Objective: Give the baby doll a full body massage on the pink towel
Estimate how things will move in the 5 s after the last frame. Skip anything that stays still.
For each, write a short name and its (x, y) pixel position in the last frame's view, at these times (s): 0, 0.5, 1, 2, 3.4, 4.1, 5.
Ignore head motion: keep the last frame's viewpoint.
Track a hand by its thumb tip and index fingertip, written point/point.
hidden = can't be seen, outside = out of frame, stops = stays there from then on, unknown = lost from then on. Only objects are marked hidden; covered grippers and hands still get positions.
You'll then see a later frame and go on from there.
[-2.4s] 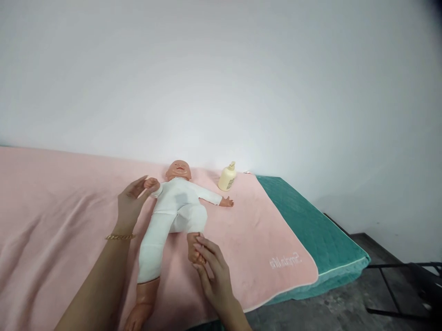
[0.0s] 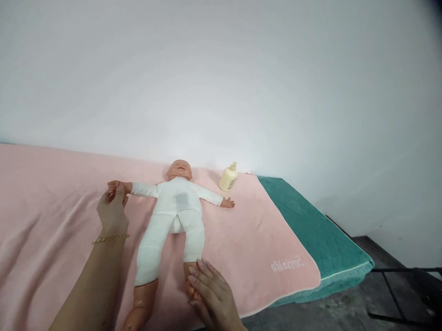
left hand: (122, 186)/(121, 187) (119, 186)/(117, 190) (157, 192)/(151, 185) (116, 190)/(112, 193) (173, 201)/(171, 196) (130, 185)/(123, 181) (144, 186)/(136, 181)
right hand: (194, 300)/(190, 278) (195, 300)/(189, 280) (200, 246)/(193, 230) (198, 300)/(192, 277) (202, 237)/(195, 223) (199, 291)/(192, 272) (206, 283)/(201, 264)

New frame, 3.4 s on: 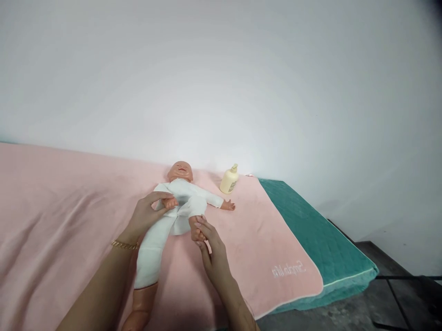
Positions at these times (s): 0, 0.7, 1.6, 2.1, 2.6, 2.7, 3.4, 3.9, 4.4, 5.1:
left hand: (174, 203)/(172, 198) (131, 186)/(125, 182) (145, 188)/(137, 182) (168, 197)/(168, 194) (140, 186)/(132, 182) (128, 187)/(122, 184) (124, 187)/(121, 186) (167, 198)/(167, 191) (162, 195)/(160, 187) (118, 191)/(117, 189)
right hand: (202, 241)/(196, 226) (198, 296)/(192, 276) (205, 287)/(201, 268) (206, 236)/(201, 219) (208, 261)/(202, 242) (205, 277)/(200, 256) (199, 304)/(195, 286) (201, 251)/(193, 235) (201, 249)/(193, 233) (191, 305)/(188, 289)

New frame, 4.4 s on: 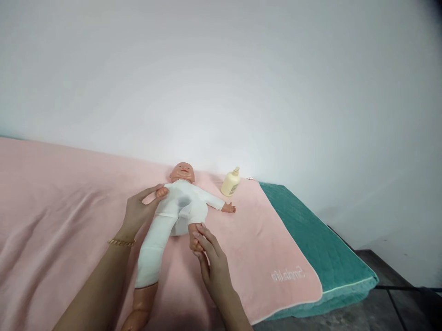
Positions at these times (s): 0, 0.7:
left hand: (164, 195)/(163, 187) (121, 189)/(120, 187)
right hand: (202, 250)/(194, 233) (190, 306)/(188, 289)

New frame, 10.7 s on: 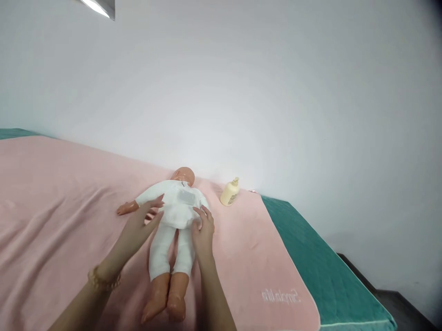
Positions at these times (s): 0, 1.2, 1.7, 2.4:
left hand: (163, 210)/(164, 204) (178, 220)/(178, 224) (181, 218)/(184, 221) (183, 209)/(182, 215)
right hand: (195, 221)/(192, 208) (187, 215)/(179, 220) (190, 209)/(181, 215) (192, 208)/(184, 210)

